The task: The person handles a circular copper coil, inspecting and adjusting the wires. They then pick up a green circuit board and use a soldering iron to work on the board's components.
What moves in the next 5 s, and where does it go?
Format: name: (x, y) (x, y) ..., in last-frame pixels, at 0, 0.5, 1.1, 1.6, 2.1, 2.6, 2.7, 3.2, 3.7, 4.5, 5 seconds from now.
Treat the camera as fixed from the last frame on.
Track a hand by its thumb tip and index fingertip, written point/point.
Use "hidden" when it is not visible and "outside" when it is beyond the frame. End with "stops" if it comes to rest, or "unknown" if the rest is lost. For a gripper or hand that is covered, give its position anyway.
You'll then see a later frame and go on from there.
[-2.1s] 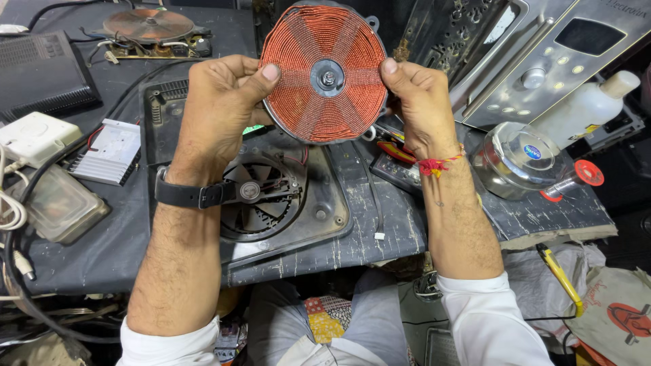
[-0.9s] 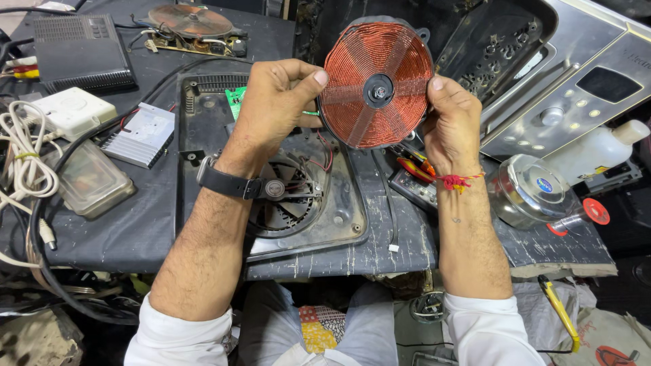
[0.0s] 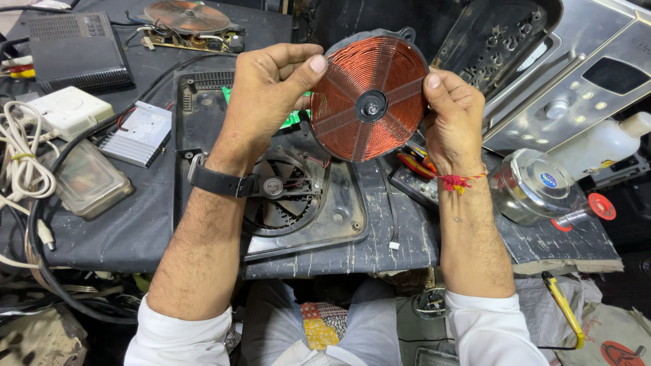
left hand: (319, 62)/(320, 52) (326, 69)/(328, 66) (326, 73)/(328, 62) (322, 69)/(327, 62) (327, 74)/(312, 45) (330, 71)/(323, 47) (332, 70)/(325, 46) (337, 85)/(336, 64) (329, 69)/(330, 56) (330, 74)/(326, 83) (327, 63)/(328, 51)

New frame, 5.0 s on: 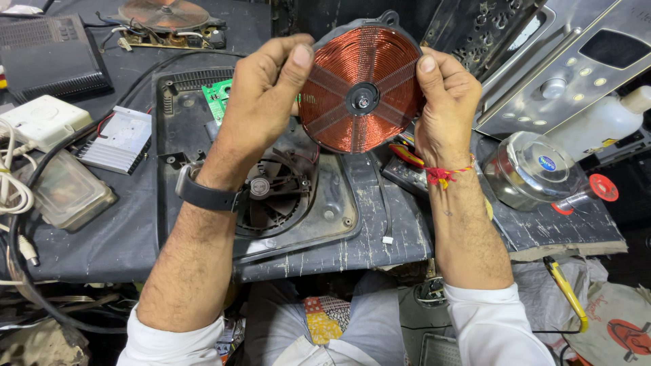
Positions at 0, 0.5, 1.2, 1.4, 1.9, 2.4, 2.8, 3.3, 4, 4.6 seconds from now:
circular copper coil: (361, 96) (350, 107) (352, 108) (350, 108) (342, 113) (347, 114) (344, 116) (346, 113) (341, 117) (345, 68)
left hand: (302, 50)/(304, 37) (316, 60)/(315, 62) (315, 64)/(321, 64) (305, 55)/(297, 36) (317, 66)/(313, 77) (322, 65)/(317, 49) (316, 63)/(318, 69) (318, 64)/(314, 59) (320, 60)/(318, 63) (309, 44)/(310, 38)
right hand: (427, 58)/(414, 50) (412, 68)/(401, 59) (413, 67)/(403, 59) (410, 68)/(400, 60) (400, 73)/(390, 64) (403, 71)/(393, 64) (399, 73)/(390, 65) (403, 70)/(394, 62) (395, 74)/(384, 68) (425, 53)/(408, 46)

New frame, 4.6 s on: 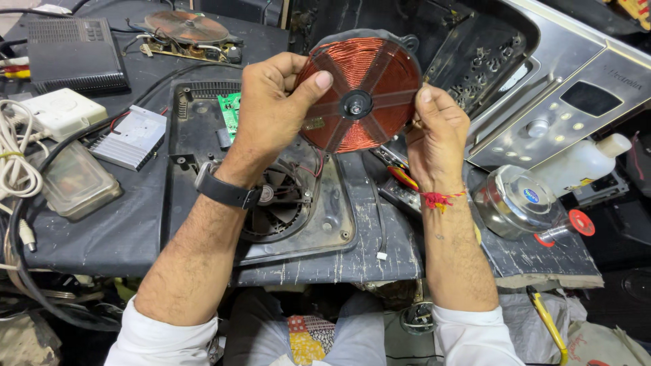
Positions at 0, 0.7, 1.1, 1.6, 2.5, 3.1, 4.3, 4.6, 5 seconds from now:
circular copper coil: (356, 100) (360, 144) (356, 154) (359, 152) (353, 146) (357, 151) (360, 156) (360, 154) (364, 150)
left hand: (327, 77)/(328, 72) (368, 123)/(365, 110) (370, 133)/(371, 89) (315, 159)/(317, 114) (315, 125)/(318, 85) (324, 127)/(327, 103) (349, 122)/(353, 104) (347, 120)/(348, 102) (345, 114)/(353, 101)
right hand: (427, 92)/(412, 85) (399, 116)/(406, 90) (383, 125)/(391, 98) (393, 121)/(402, 94) (394, 123)/(424, 90) (398, 133)/(411, 102) (385, 125)/(386, 121) (400, 141)/(405, 82) (397, 137)/(398, 112)

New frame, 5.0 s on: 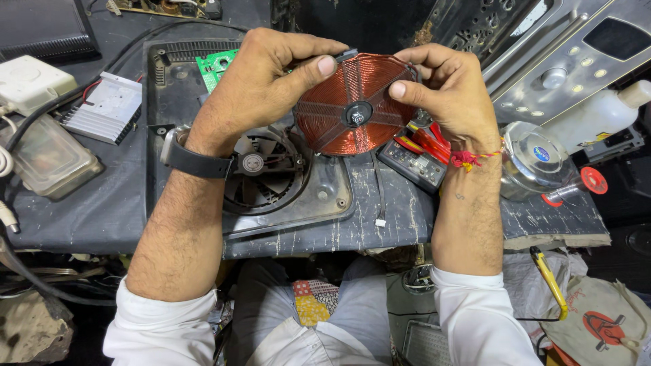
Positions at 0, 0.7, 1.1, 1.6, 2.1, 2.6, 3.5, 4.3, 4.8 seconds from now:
circular copper coil: (357, 109) (358, 104) (358, 103) (367, 81) (350, 62) (309, 82) (281, 37) (340, 3) (327, 6)
green circuit board: (218, 68) (218, 68) (218, 68) (218, 68) (218, 68) (218, 68) (218, 68) (238, 80) (260, 114)
left hand: (332, 66)/(342, 49) (304, 113)/(306, 68) (304, 113)/(305, 66) (301, 57)/(296, 33) (256, 9)/(264, 1) (262, 40)/outside unknown
right hand: (394, 92)/(395, 63) (394, 86)/(400, 68) (394, 86)/(399, 68) (411, 57)/(411, 53) (398, 49)/(385, 45) (360, 70)/(356, 64) (323, 66)/(314, 48) (371, 42)/(363, 17) (361, 44)/(352, 18)

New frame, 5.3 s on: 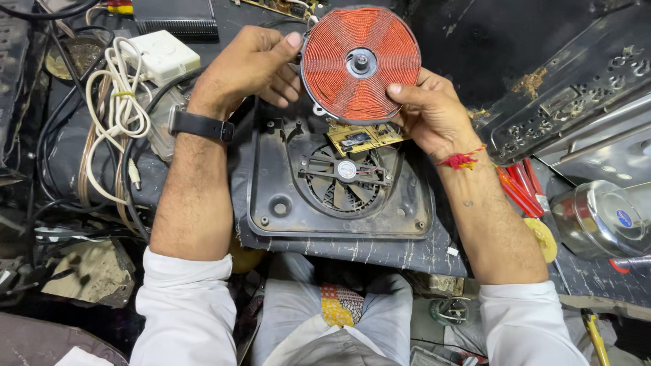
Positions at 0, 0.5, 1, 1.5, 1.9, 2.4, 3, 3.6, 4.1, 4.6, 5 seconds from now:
circular copper coil: (360, 64) (352, 81) (353, 98) (350, 101) (351, 101) (352, 96) (357, 87) (372, 72) (383, 44) outside outside
left hand: (296, 37)/(295, 63) (307, 78)/(307, 63) (312, 77)/(311, 58) (308, 78)/(306, 65) (306, 78)/(307, 68) (306, 64)/(309, 54) (314, 56)/(314, 45) (322, 55)/(326, 29) (318, 37)/(319, 15) unknown
right hand: (393, 87)/(389, 71) (421, 69)/(394, 81) (422, 94)/(409, 114) (409, 103)/(402, 116) (409, 101)/(403, 115) (412, 100)/(403, 113) (424, 89)/(410, 94) (441, 77)/(429, 77) (460, 54)/(442, 54) (451, 67)/(459, 46) (436, 80)/(451, 52)

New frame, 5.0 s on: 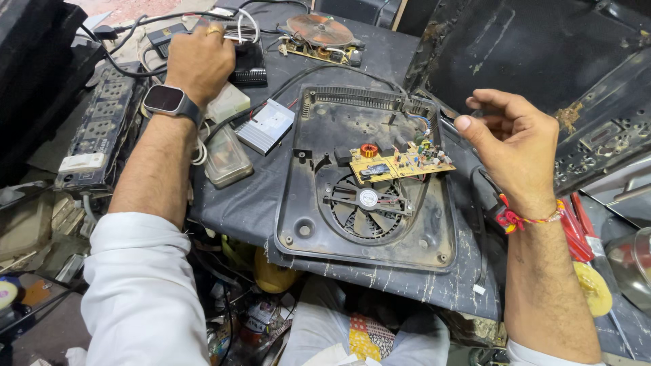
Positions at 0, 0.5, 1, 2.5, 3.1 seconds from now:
circular copper coil: (226, 28) (225, 41) (231, 46) stops
green circuit board: (401, 165) (401, 165) (401, 165) (395, 169) (420, 150)
left hand: (223, 50)/(218, 50) (231, 77)/(231, 75) (257, 69)/(255, 70) (338, 162)/(341, 134) (365, 173)/(371, 145)
right hand: (461, 120)/(476, 94) (458, 127)/(469, 103) (446, 129)/(456, 103) (437, 185)/(434, 154) (468, 120)/(464, 114)

